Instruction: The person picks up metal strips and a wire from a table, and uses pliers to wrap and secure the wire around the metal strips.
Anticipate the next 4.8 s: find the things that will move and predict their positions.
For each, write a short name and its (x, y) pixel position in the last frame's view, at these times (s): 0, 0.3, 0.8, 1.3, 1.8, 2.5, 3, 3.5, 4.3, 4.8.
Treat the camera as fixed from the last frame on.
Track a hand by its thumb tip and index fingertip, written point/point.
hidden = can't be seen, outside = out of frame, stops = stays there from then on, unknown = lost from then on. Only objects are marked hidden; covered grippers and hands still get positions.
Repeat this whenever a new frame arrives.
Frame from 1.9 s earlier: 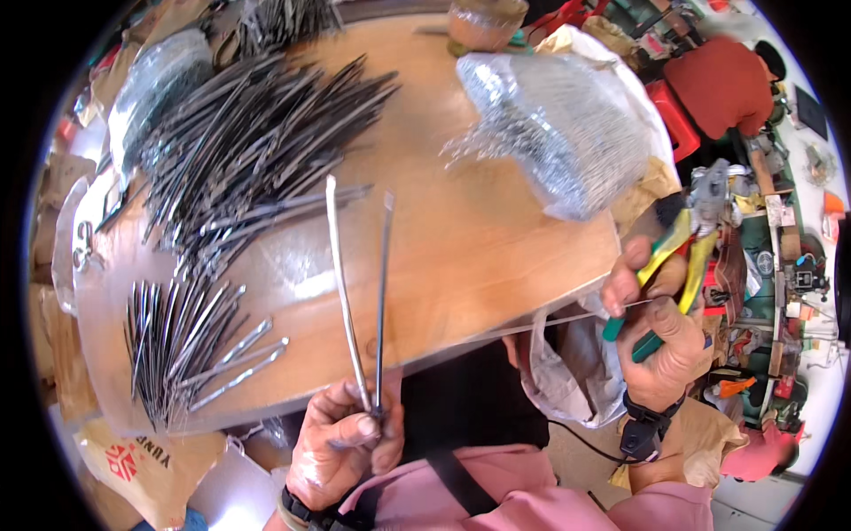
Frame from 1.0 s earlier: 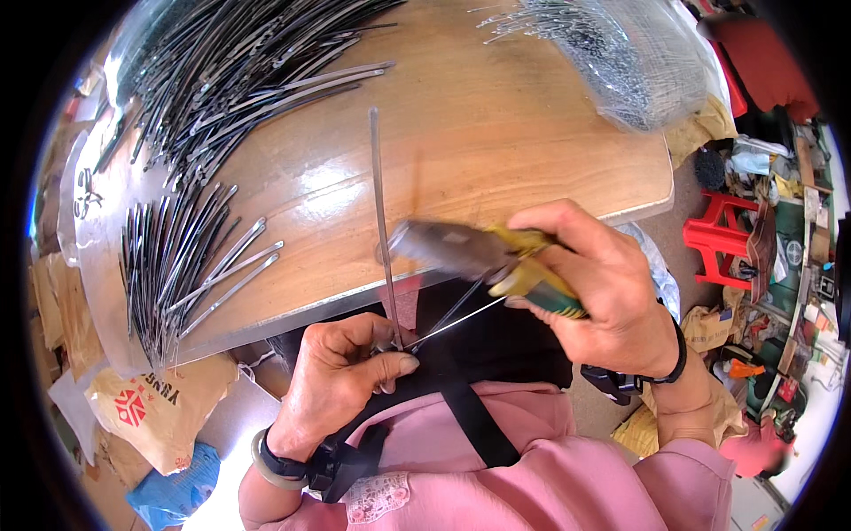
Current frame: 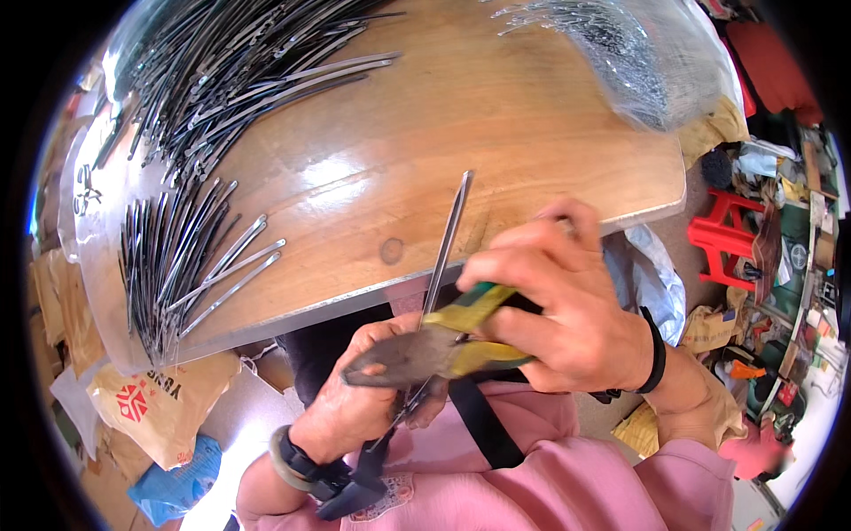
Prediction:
yellow-green pliers: (445, 345) (519, 325) (422, 309) (541, 38) (779, 75) (671, 195) (663, 202) (622, 191) (590, 112) (457, 140)
hinged metal strips: (432, 299) (439, 316) (356, 280) (208, 285) hidden hidden hidden hidden hidden hidden
hinged metal strips: hidden hidden hidden hidden hidden hidden hidden (245, 167) (274, 288) (252, 327)
thin wire: hidden hidden hidden hidden hidden (600, 237) (528, 252) (455, 286) (426, 275) (370, 317)
left hand: (436, 343)/(459, 349) (422, 349)/(429, 341) (348, 309)/(356, 309) (173, 328)/(142, 291) (178, 171)/(180, 133) (205, 171)/(208, 148) (224, 145)/(219, 135) (252, 153)/(249, 168) (346, 367)/(340, 344) (332, 417)/(313, 409)
right hand: (524, 342)/(511, 320) (532, 372)/(529, 329) (474, 366)/(481, 318) (593, 62)/(580, 28) (735, 82)/(748, 74) (685, 227)/(670, 218) (642, 248)/(636, 233) (568, 260)/(572, 245) (548, 190)/(558, 176) (456, 212)/(444, 201)

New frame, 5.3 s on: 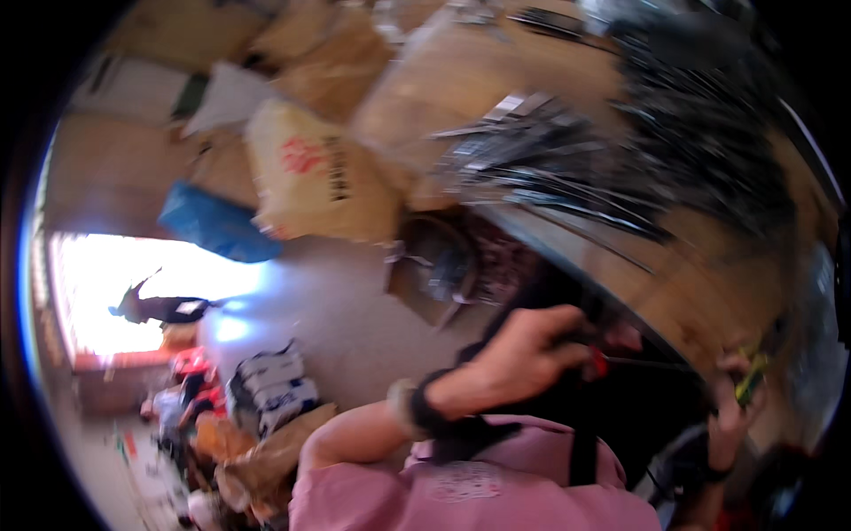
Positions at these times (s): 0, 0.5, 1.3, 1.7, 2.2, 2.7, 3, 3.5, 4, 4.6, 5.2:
yellow-green pliers: (753, 369) (699, 373) (667, 369) (645, 376) (645, 386) (705, 398) (663, 414) (647, 361) (814, 403) (810, 250) (809, 410)
hinged metal strips: (605, 332) (606, 341) (608, 360) (608, 373) (641, 363) (631, 354) (646, 376) (639, 333) (609, 199) hidden hidden
thin wire: (652, 364) (638, 389) (627, 400) (619, 406) (616, 413) hidden hidden hidden hidden hidden hidden
hinged metal strips: (740, 254) (740, 254) (740, 254) (740, 254) (740, 254) (740, 254) (740, 254) (740, 254) (740, 254) (734, 253) (684, 272)
left hand: (590, 357)/(595, 341) (592, 399)/(594, 397) (584, 414)/(587, 413) (584, 422)/(589, 422) (621, 397)/(637, 390) (632, 371)/(633, 376) (632, 378)/(641, 374) (624, 327)/(633, 322) (572, 203)/(577, 181) (702, 259)/(702, 249) (659, 333)/(666, 306)
right hand: (718, 383)/(720, 369) (680, 398)/(688, 391) (669, 414)/(679, 391) (662, 417)/(669, 394) (661, 429)/(671, 403) (688, 405)/(706, 406) (638, 443)/(656, 423) (632, 402)/(653, 373) (779, 398)/(776, 416) (813, 300)/(819, 292) (787, 417)/(791, 407)

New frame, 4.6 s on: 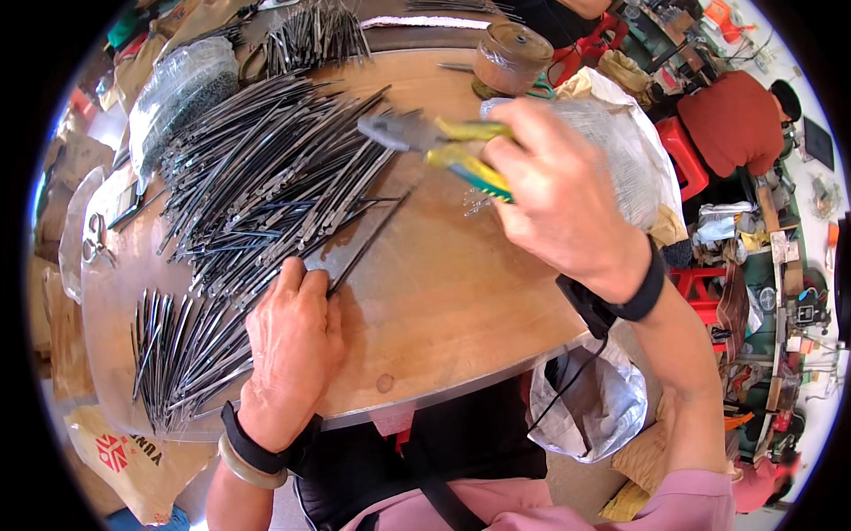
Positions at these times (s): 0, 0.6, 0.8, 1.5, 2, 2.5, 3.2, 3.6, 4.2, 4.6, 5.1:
yellow-green pliers: (441, 143) (618, 299) (590, 326) (498, 340) (469, 376) (429, 402) (483, 412) (440, 440) (369, 433) (443, 197) (587, 164)
hinged metal strips: (366, 248) (297, 366) (326, 413) (367, 411) (366, 419) (372, 416) (376, 417) (384, 435) (309, 415) (212, 380) hidden
thin wire: hidden (574, 336) (438, 425) (431, 422) (423, 436) (419, 440) hidden hidden hidden hidden hidden
left hand: (330, 303)/(319, 298) (314, 451)/(323, 397) (365, 455)/(374, 439) (400, 454)/(401, 447) (399, 458)/(398, 454) (406, 469)/(409, 467) (393, 435)/(409, 440) (371, 453)/(376, 452) (313, 442)/(314, 449) (201, 405)/(182, 381) (304, 247)/(298, 244)
right hand: (505, 179)/(501, 164) (584, 342)/(582, 320) (562, 383)/(559, 358) (467, 405)/(471, 391) (453, 427)/(454, 411) (475, 419)/(463, 401) (488, 419)/(481, 402) (462, 476)/(448, 443) (413, 463)/(405, 428) (500, 216)/(490, 202) (580, 211)/(597, 182)

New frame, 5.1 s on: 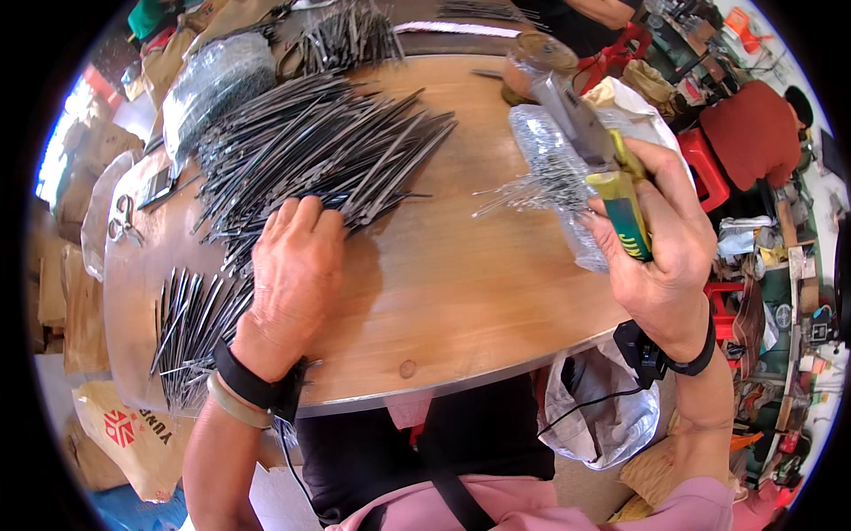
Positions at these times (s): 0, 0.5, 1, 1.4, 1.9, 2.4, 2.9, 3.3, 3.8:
yellow-green pliers: (605, 170) (741, 274) (565, 337) (595, 310) (425, 380) (428, 402) (498, 379) (467, 413) (415, 408)
hinged metal strips: (356, 199) (350, 310) (369, 364) (365, 388) (400, 399) (392, 441) (392, 414) (389, 427) (361, 405)
thin wire: (552, 206) (611, 267) (501, 486) (462, 408) (425, 425) (407, 457) hidden hidden hidden
left hand: (338, 237)/(333, 233) (272, 370)/(280, 372) (372, 455)/(394, 397) (399, 450)/(394, 440) (408, 463)/(410, 456) (398, 438)/(411, 429) (403, 435)/(416, 437) (380, 441)/(384, 436) (352, 419)/(357, 411)
right hand: (597, 213)/(613, 186) (689, 296)/(691, 286) (576, 378)/(567, 369) (544, 375)/(548, 356) (477, 399)/(467, 380) (484, 416)/(464, 398) (500, 411)/(502, 390) (477, 457)/(463, 423) (447, 453)/(436, 419)

